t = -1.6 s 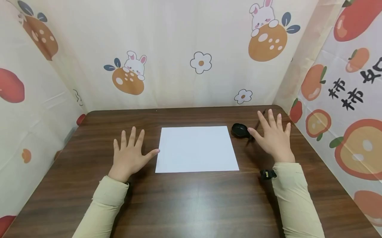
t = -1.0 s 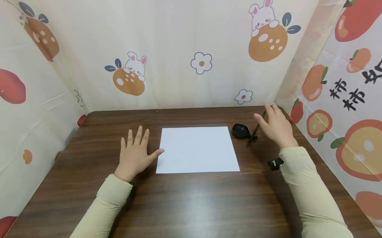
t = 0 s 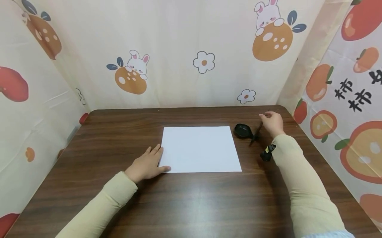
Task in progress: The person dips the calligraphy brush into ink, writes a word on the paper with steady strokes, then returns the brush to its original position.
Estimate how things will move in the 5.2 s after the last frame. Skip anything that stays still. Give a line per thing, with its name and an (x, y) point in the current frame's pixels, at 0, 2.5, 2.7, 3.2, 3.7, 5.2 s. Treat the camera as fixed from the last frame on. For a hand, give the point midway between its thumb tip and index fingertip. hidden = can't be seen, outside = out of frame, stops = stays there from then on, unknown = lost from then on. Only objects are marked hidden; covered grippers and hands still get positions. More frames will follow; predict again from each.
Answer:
black calligraphy brush: (259, 128) (268, 117) (271, 111) (272, 97) (267, 102) (267, 99)
right hand: (264, 113) (271, 112) (275, 106) (274, 93) (267, 101) (267, 98)

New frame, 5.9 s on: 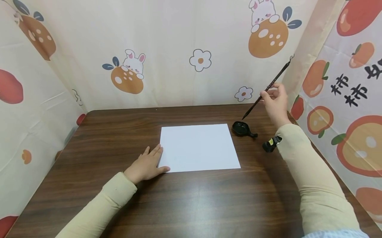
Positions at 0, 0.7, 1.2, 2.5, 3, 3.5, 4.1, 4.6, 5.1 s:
black calligraphy brush: (267, 89) (237, 83) (209, 87) (175, 107) (171, 113) (169, 116) (168, 118) (168, 122) (168, 124)
right hand: (266, 88) (234, 82) (206, 88) (173, 107) (167, 114) (166, 116) (166, 119) (165, 122) (166, 125)

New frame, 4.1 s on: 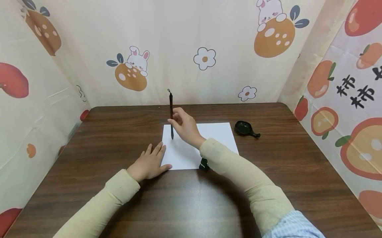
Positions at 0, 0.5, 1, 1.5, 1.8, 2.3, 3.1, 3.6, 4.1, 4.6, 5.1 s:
black calligraphy brush: (171, 116) (171, 120) (171, 122) (177, 111) (178, 111) (177, 114) (178, 119) (179, 118) (180, 114) stops
right hand: (169, 116) (168, 120) (169, 123) (173, 112) (175, 111) (174, 114) (175, 119) (176, 119) (177, 115) stops

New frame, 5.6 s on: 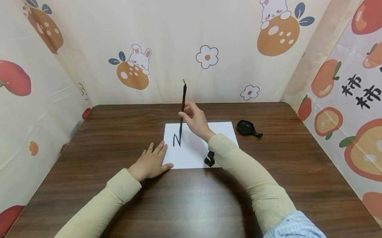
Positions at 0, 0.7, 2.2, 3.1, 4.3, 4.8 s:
black calligraphy brush: (183, 110) (185, 109) (188, 116) (189, 117) (193, 113) (192, 112)
right hand: (180, 110) (182, 108) (185, 116) (186, 118) (189, 113) (190, 111)

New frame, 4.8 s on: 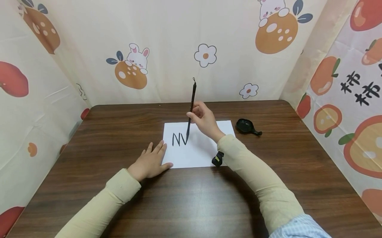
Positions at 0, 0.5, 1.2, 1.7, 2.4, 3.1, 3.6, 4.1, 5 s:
black calligraphy brush: (191, 111) (193, 109) (195, 106) (194, 110) (193, 113) (194, 117) (195, 116) (202, 108) (200, 110)
right hand: (189, 110) (190, 108) (192, 107) (191, 111) (190, 114) (191, 118) (193, 118) (199, 109) (197, 112)

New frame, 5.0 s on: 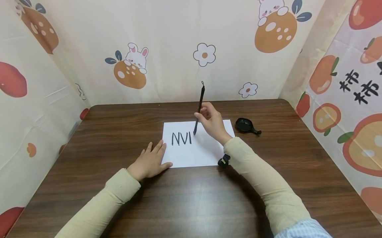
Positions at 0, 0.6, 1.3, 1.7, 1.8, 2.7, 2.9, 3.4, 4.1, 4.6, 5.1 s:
black calligraphy brush: (199, 110) (198, 113) (202, 107) (202, 108) (202, 108) (202, 111) (201, 113) (194, 117) (209, 106) stops
right hand: (196, 111) (196, 114) (199, 108) (200, 108) (200, 108) (200, 112) (199, 113) (192, 117) (206, 106) (211, 104) (209, 105)

